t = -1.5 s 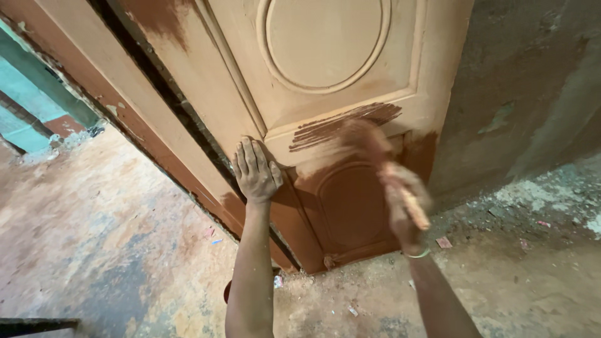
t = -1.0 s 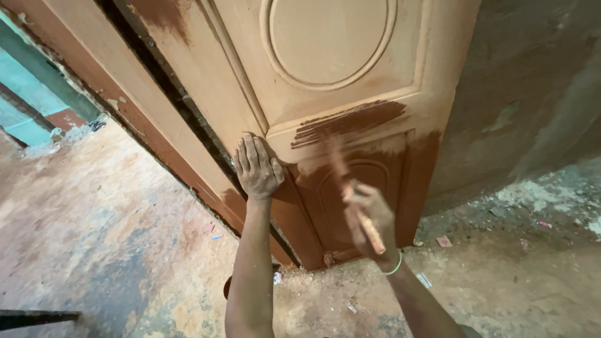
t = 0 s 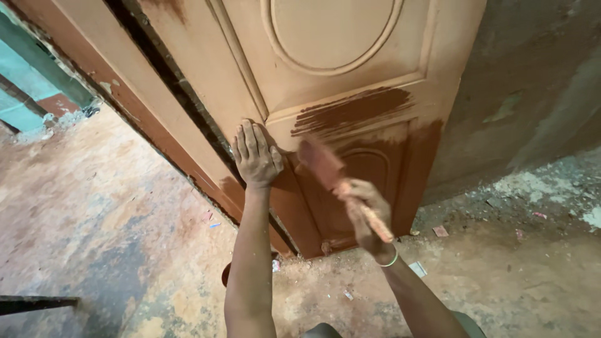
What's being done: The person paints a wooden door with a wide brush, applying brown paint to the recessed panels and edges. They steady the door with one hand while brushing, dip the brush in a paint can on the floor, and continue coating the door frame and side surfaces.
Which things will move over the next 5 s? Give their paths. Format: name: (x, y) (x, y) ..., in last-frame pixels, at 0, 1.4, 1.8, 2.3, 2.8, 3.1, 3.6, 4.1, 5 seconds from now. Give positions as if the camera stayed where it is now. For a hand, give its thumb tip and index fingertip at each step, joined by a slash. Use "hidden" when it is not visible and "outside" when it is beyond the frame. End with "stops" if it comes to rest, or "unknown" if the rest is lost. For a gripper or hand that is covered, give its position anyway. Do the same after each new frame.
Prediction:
wide paintbrush with wooden handle: (342, 187) (373, 177) (372, 176) (369, 179) (424, 162) (418, 165) (482, 145) outside hidden
left hand: (274, 136)/(253, 109) (273, 135)/(250, 108) (272, 137)/(249, 111) (271, 138)/(248, 113) (272, 137)/(250, 112) (273, 135)/(250, 109) (276, 136)/(250, 110) (282, 153)/(255, 124) outside
right hand: (353, 196)/(347, 190) (373, 189)/(370, 179) (374, 191)/(371, 181) (371, 195)/(368, 183) (427, 166)/(424, 156) (411, 169)/(409, 160) (473, 144)/(477, 133) (582, 83)/outside unknown

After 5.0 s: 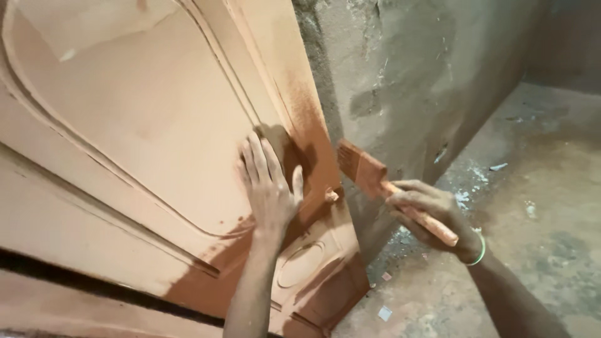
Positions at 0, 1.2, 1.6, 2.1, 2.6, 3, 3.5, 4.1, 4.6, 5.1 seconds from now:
wide paintbrush with wooden handle: (390, 189) (358, 138) (352, 140) (355, 102) (350, 179) (340, 123) (349, 118) (361, 171) (345, 161) (328, 100)
left hand: (298, 170)/(262, 142) (285, 152)/(259, 127) (284, 152)/(259, 128) (283, 153)/(259, 129) (282, 155)/(258, 130) (281, 155)/(258, 130) (280, 155)/(255, 131) (277, 155)/(253, 132) (272, 156)/(248, 133) (268, 164)/(239, 138)
right hand: (394, 213)/(390, 201) (362, 160)/(351, 145) (367, 156)/(350, 142) (355, 134)/(353, 120) (355, 192)/(349, 182) (347, 141)/(342, 129) (360, 142)/(349, 129) (369, 180)/(370, 177) (355, 176)/(346, 162) (337, 129)/(335, 114)

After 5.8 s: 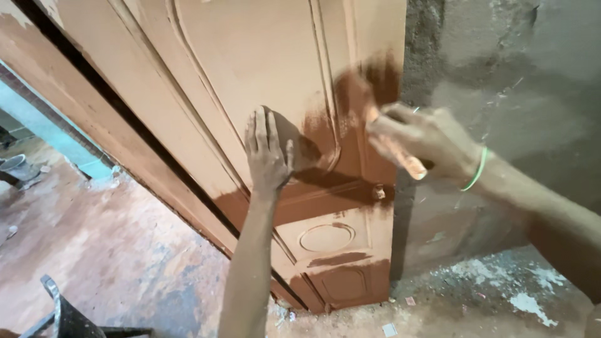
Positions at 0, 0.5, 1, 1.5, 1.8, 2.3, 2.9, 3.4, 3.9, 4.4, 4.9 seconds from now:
wide paintbrush with wooden handle: (375, 120) (377, 174) (398, 137) (374, 216) (382, 142) (362, 231) (354, 200) (385, 193) (332, 228) (326, 231) (355, 175)
left hand: (290, 139)/(269, 113) (299, 145)/(279, 119) (295, 144)/(281, 119) (286, 144)/(274, 121) (285, 145)/(274, 121) (284, 143)/(273, 119) (254, 186)/(245, 166) (257, 187)/(252, 168) (257, 190)/(253, 170) stops
right hand: (381, 142)/(374, 126) (395, 210)/(376, 182) (407, 157)/(399, 139) (381, 233)/(376, 225) (384, 167)/(375, 150) (363, 245)/(361, 232) (344, 209)/(348, 201) (375, 200)/(382, 198) (329, 236)/(328, 230) (322, 240)/(325, 236) (342, 193)/(346, 187)

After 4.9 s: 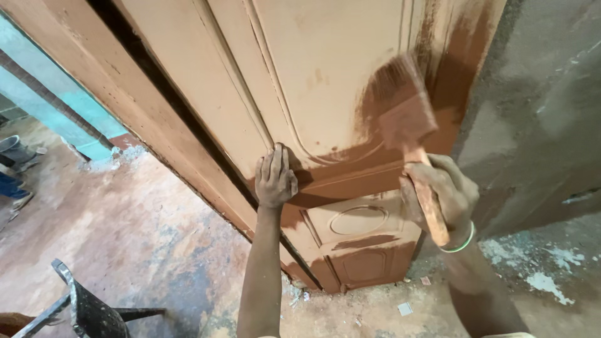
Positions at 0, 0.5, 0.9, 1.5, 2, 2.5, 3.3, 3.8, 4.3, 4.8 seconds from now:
wide paintbrush with wooden handle: (415, 151) (417, 152) (370, 200) (355, 159) (378, 127) (360, 198) (376, 201) (409, 203) (411, 196) (313, 216)
left hand: (289, 169)/(284, 149) (287, 169)/(283, 149) (287, 169)/(282, 149) (290, 171)/(283, 149) (290, 169)/(285, 148) (289, 169)/(284, 148) (289, 170)/(285, 150) (290, 166)/(283, 147) (278, 163)/(256, 144) (279, 163)/(256, 147)
right hand: (398, 172)/(403, 166) (405, 168)/(409, 167) (372, 215)/(370, 209) (362, 189)/(355, 175) (362, 160)/(369, 148) (367, 217)/(366, 210) (373, 224)/(380, 198) (418, 225)/(430, 189) (413, 214)/(435, 185) (326, 229)/(327, 190)

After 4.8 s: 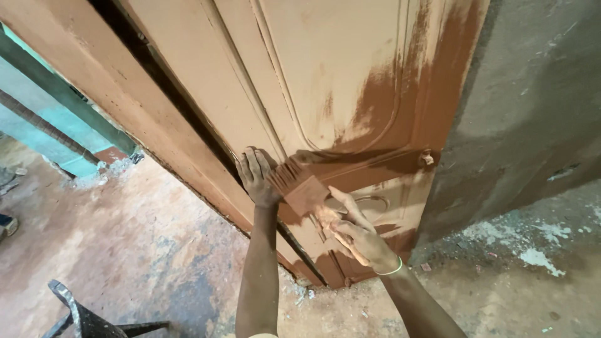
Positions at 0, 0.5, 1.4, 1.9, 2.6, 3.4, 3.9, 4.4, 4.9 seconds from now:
wide paintbrush with wooden handle: (318, 210) (386, 173) (319, 211) (397, 175) (388, 176) (340, 194) (403, 161) (412, 159) (352, 180)
right hand: (332, 222)/(330, 184) (386, 198)/(413, 175) (331, 225)/(330, 188) (394, 186)/(420, 161) (390, 190)/(413, 166) (348, 209)/(360, 167) (398, 176)/(427, 151) (408, 171)/(435, 148) (364, 195)/(375, 162)

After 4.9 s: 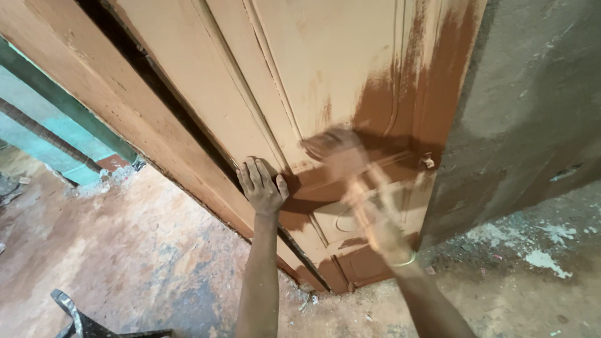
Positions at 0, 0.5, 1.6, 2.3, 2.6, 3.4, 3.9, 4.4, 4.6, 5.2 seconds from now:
wide paintbrush with wooden handle: (353, 185) (330, 206) (373, 206) (335, 234) (333, 177) (328, 173) (341, 253) (362, 220) (362, 232) (333, 301)
left hand: (278, 172)/(257, 155) (277, 170)/(255, 155) (277, 170)/(254, 154) (279, 172)/(257, 155) (280, 171)/(260, 155) (283, 169)/(264, 153) (280, 168)/(261, 151) (312, 210)/(286, 187) (314, 228)/(288, 207) (288, 329)/(255, 324)
right hand: (365, 200)/(376, 166) (339, 220)/(345, 179) (367, 226)/(358, 200) (332, 244)/(326, 227) (338, 210)/(329, 175) (335, 208)/(329, 172) (334, 263)/(333, 236) (366, 245)/(378, 203) (370, 254)/(377, 218) (342, 322)/(327, 289)

